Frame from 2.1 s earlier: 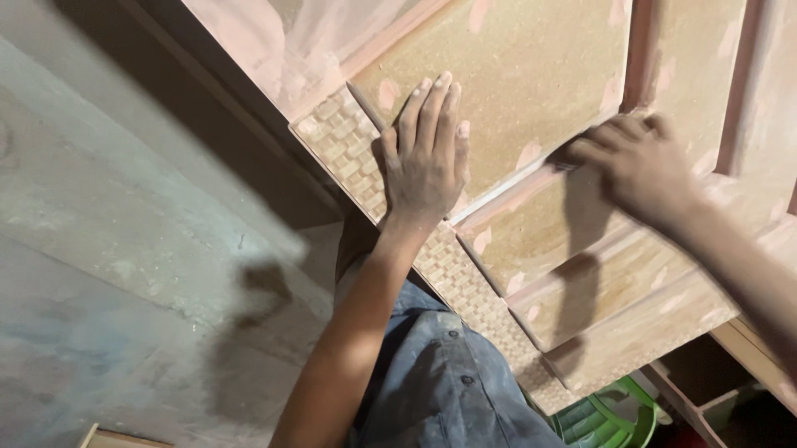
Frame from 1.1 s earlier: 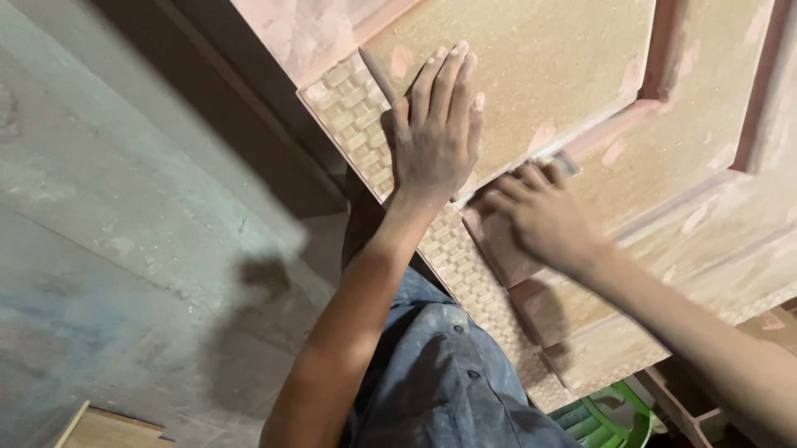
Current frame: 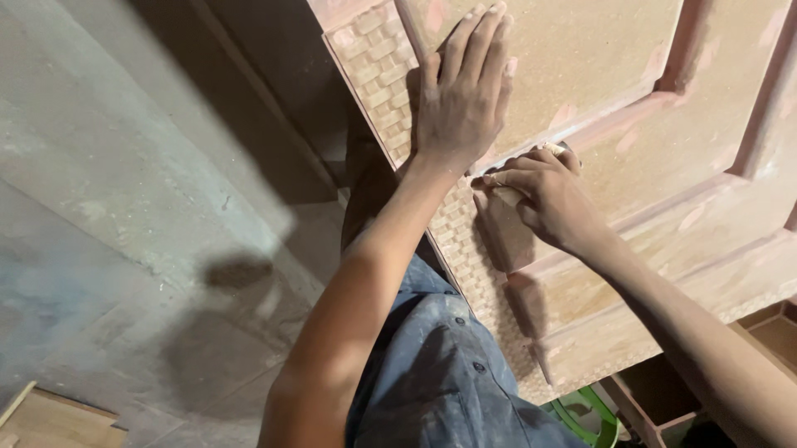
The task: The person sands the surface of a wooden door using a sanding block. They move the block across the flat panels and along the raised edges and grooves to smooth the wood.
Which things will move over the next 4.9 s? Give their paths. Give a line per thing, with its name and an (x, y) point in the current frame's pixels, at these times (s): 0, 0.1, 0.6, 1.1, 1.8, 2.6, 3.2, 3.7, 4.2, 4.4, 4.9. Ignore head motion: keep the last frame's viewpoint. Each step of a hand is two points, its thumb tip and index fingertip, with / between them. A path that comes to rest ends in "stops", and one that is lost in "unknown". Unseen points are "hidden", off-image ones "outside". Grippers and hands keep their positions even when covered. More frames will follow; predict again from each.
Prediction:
gray sanding block: (526, 162) (527, 164) (515, 164) (513, 162) (521, 164) (527, 164) (524, 165) (520, 165) (521, 166) (569, 142) (587, 130)
right hand: (506, 198)/(485, 184) (511, 198)/(490, 182) (506, 208)/(478, 184) (498, 199)/(476, 185) (521, 206)/(487, 179) (501, 193)/(481, 177) (482, 207)/(476, 189) (477, 198)/(477, 190) (493, 202)/(476, 185) (534, 179)/(514, 167) (563, 163)/(534, 148)

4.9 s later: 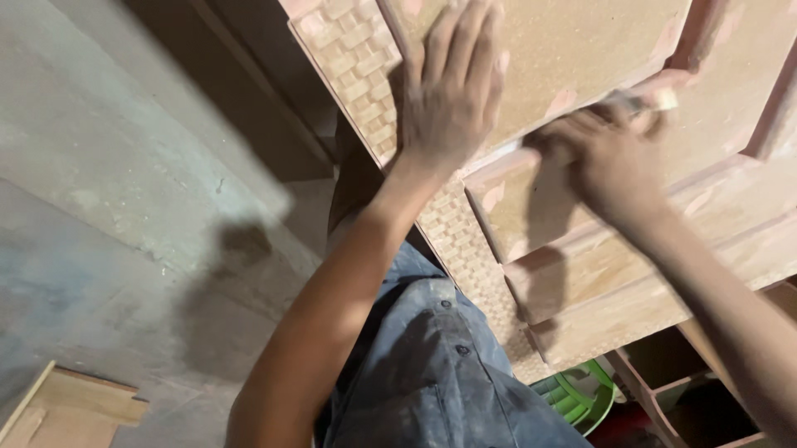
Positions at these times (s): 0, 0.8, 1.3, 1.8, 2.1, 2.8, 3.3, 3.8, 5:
gray sanding block: (588, 117) (515, 153) (631, 92) (664, 75) (661, 80) (693, 75) (656, 88) (628, 104) (610, 123)
left hand: (499, 67)/(493, 20) (542, 173)/(553, 139) (655, 116)/(689, 76) (694, 76)/(712, 50) (679, 86)/(685, 50) (707, 89)/(726, 34) (662, 103)/(680, 70) (632, 112)/(659, 79) (615, 152)/(620, 117)
right hand: (562, 153)/(531, 137) (689, 159)/(693, 139) (762, 41)/outside (767, 31)/outside (762, 27)/outside (773, 36)/outside (774, 33)/outside (767, 33)/outside (752, 40)/outside

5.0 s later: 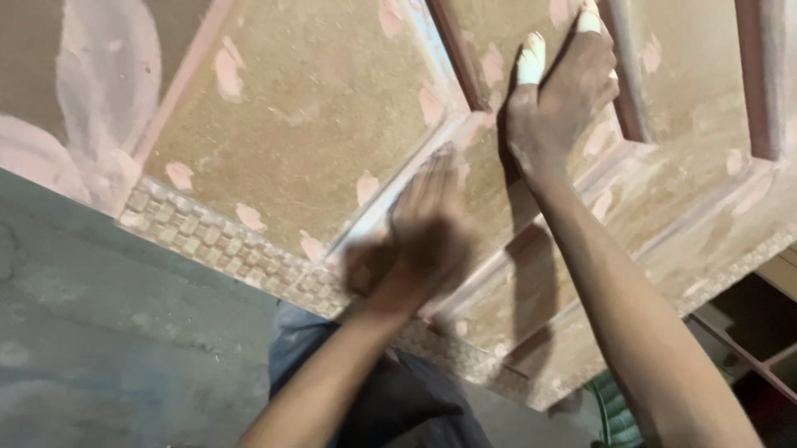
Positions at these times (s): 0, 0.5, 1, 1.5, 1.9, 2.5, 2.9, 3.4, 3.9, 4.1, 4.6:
gray sanding block: (426, 174) (424, 172) (376, 231) (444, 268) (407, 277) (392, 230) (374, 244) (422, 177) (394, 221) (416, 205) (408, 209)
left hand: (443, 199)/(435, 165) (424, 207)/(421, 175) (365, 243)/(372, 218) (437, 284)/(444, 276) (396, 291)/(406, 276) (282, 299)/(285, 281) (286, 303)/(290, 287) (276, 313)/(282, 294) (271, 338)/(269, 312) (278, 346)/(276, 323) (319, 332)/(308, 298)
right hand: (539, 45)/(589, 7) (552, 51)/(571, 32) (564, 65)/(561, 51) unknown

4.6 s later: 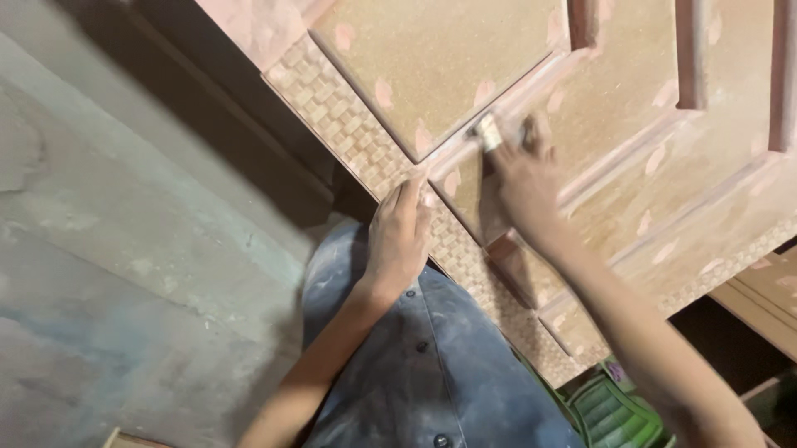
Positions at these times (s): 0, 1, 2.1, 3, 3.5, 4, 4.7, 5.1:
gray sanding block: (501, 129) (483, 149) (519, 116) (563, 70) (492, 149) (438, 242) (525, 104) (515, 119)
left hand: (423, 209)/(420, 174) (469, 197)/(443, 162) (473, 192)/(453, 155) (433, 203)/(413, 170) (429, 205)/(408, 170) (426, 225)/(431, 206) (397, 184)/(389, 153) (386, 177)/(380, 145)
right hand: (500, 176)/(479, 140) (493, 171)/(482, 143) (545, 137)/(515, 106) (556, 115)/(540, 93) (494, 174)/(477, 146) (466, 234)/(464, 186) (531, 141)/(512, 111) (518, 159)/(498, 113)

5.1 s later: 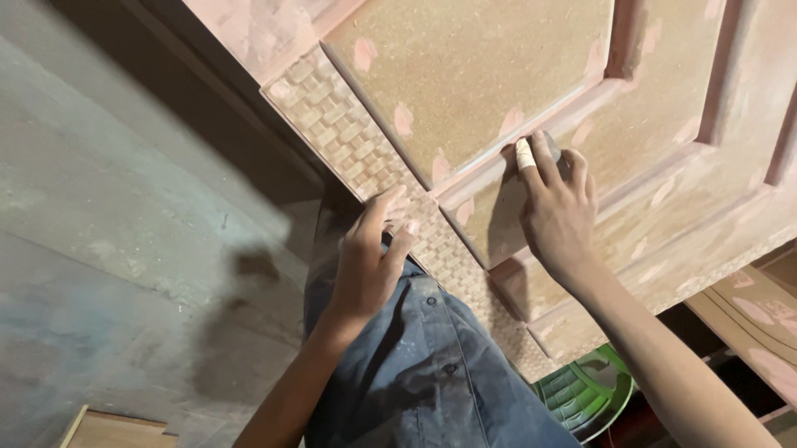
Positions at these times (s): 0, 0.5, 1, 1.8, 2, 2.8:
gray sanding block: (539, 152) (484, 189) (494, 186) (607, 90) (597, 93) (618, 78)
left hand: (406, 225)/(400, 186) (415, 226)/(407, 185) (436, 236)/(427, 195) (524, 214)/(511, 175) (550, 190)/(539, 150) (582, 163)/(573, 119)
right hand: (537, 194)/(523, 145) (509, 220)/(471, 181) (522, 214)/(493, 179) (628, 120)/(602, 85) (624, 123)/(594, 88) (633, 111)/(607, 86)

